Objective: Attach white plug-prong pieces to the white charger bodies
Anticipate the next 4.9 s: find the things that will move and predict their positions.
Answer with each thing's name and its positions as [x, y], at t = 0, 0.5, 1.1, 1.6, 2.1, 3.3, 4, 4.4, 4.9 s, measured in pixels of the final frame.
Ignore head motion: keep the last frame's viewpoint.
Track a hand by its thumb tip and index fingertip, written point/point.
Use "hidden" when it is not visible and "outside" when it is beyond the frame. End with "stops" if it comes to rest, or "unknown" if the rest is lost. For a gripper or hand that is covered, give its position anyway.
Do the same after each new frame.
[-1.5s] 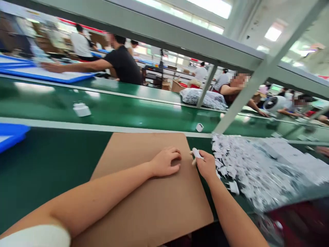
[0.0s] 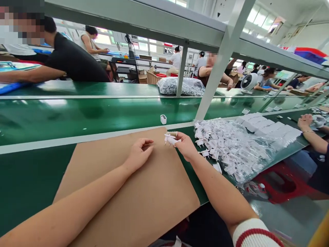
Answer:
white charger body: [163, 119] [157, 118] [157, 158] [148, 160] [147, 160] [148, 161] [161, 163] [155, 161] [152, 164]
white plug-prong piece: [169, 140] [168, 145] [163, 150] [155, 157] stops
left hand: [152, 147]/[152, 143] [165, 120]/[155, 118] [162, 161]/[158, 149] [159, 161]/[157, 161] [159, 162]/[155, 162] [159, 161]/[156, 162] [154, 160]/[158, 157] [155, 149]/[159, 157] [151, 148]/[154, 154]
right hand: [165, 141]/[167, 136] [165, 148]/[166, 142] [167, 148]/[162, 146] [162, 157]/[158, 158] [161, 156]/[157, 160] [162, 158]/[156, 159] [161, 162]/[156, 154] [164, 155]/[159, 156] [163, 157]/[158, 155]

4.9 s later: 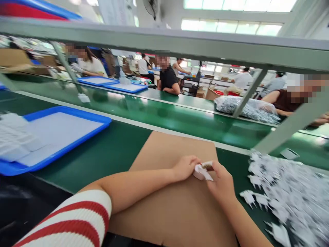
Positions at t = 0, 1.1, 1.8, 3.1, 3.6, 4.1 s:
white charger body: [198, 174] [202, 166] [204, 167] [196, 166] [195, 147] [193, 129]
white plug-prong piece: [199, 168] [205, 164] [207, 166] [197, 161] [195, 143] [193, 125]
left hand: [198, 158]/[198, 165] [200, 170]/[205, 160] [198, 172]/[202, 173] [196, 168]/[193, 159] unknown
right hand: [207, 173]/[203, 169] [208, 166]/[206, 166] [210, 166]/[211, 165] [240, 196]/[238, 188] [201, 174]/[203, 169] [202, 176]/[200, 170]

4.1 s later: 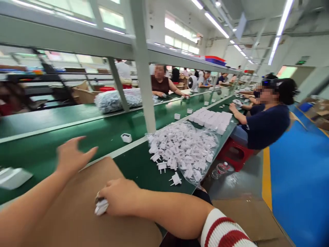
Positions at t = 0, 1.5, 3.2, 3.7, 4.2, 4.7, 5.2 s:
white charger body: [126, 138] [33, 246] hidden hidden hidden outside outside
white plug-prong piece: [101, 207] outside hidden hidden hidden outside outside
white plug-prong piece: [176, 179] [176, 179] [176, 179] [176, 179] [176, 179] [175, 177] [110, 175]
right hand: [102, 210]/[98, 205] [102, 204]/[94, 212] unknown

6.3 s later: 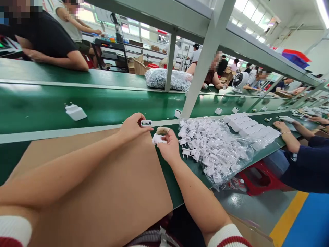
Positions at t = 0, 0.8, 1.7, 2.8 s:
white charger body: [147, 123] [141, 157] [138, 157] [130, 154]
white plug-prong piece: [157, 139] [128, 157] [125, 157] [109, 164]
left hand: [153, 128]/[144, 124] [140, 162]/[136, 162] [138, 160]/[135, 162] [125, 155]/[135, 143]
right hand: [149, 138]/[157, 131] [142, 158]/[135, 159] [137, 156]/[135, 151] [137, 155]/[129, 151]

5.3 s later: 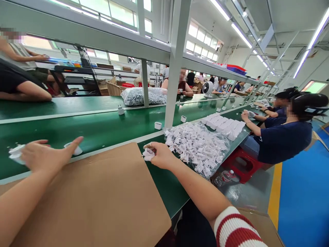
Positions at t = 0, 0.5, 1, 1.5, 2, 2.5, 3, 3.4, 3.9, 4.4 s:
white charger body: [20, 156] outside outside outside outside outside outside outside hidden hidden
white plug-prong piece: [14, 150] outside outside outside outside hidden hidden hidden hidden hidden
white charger body: [75, 149] [94, 149] [128, 174] [124, 176] [121, 177] [119, 177] [109, 175] [94, 185] [100, 178] [82, 147]
white plug-prong piece: [148, 155] [137, 154] [122, 165] [103, 175] [107, 177] [109, 177] [94, 177] [79, 188] [88, 177] [76, 143]
left hand: [93, 140]/[64, 145] [105, 148]/[99, 142] [133, 178]/[130, 171] [132, 177]/[129, 175] [132, 177]/[128, 175] [133, 176]/[129, 175] [113, 175]/[125, 166] [103, 173]/[120, 173] [114, 178]/[125, 165] [91, 148]/[80, 148]
right hand: [145, 160]/[143, 150] [135, 160]/[139, 147] [136, 162]/[132, 158] [137, 168]/[131, 171] [139, 170]/[134, 172] [137, 171]/[131, 171] [125, 172]/[124, 166] [121, 183]/[116, 176] [122, 177]/[127, 160] [172, 151]/[167, 147]

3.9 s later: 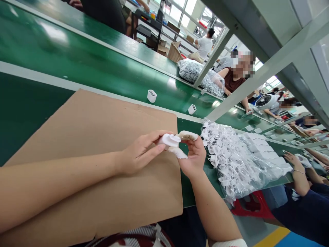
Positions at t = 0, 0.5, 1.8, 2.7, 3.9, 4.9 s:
white charger body: [166, 141] [146, 96] [104, 77] [104, 77] [104, 77] hidden
white plug-prong piece: [173, 140] [145, 90] [100, 68] [100, 68] hidden hidden
white charger body: [152, 96] [152, 96] [167, 141] [164, 142] [161, 143] [162, 144]
white plug-prong piece: hidden hidden [184, 140] [175, 151] [166, 141] [164, 141]
left hand: [165, 144]/[172, 137] [149, 101]/[140, 96] [169, 148]/[169, 132] [169, 153]/[166, 132] [169, 148]/[163, 145] [171, 148]/[163, 145]
right hand: [167, 147]/[177, 134] [204, 147]/[201, 140] [186, 142]/[186, 135] [173, 153]/[175, 144] [170, 143]/[164, 143] [171, 144]/[163, 141]

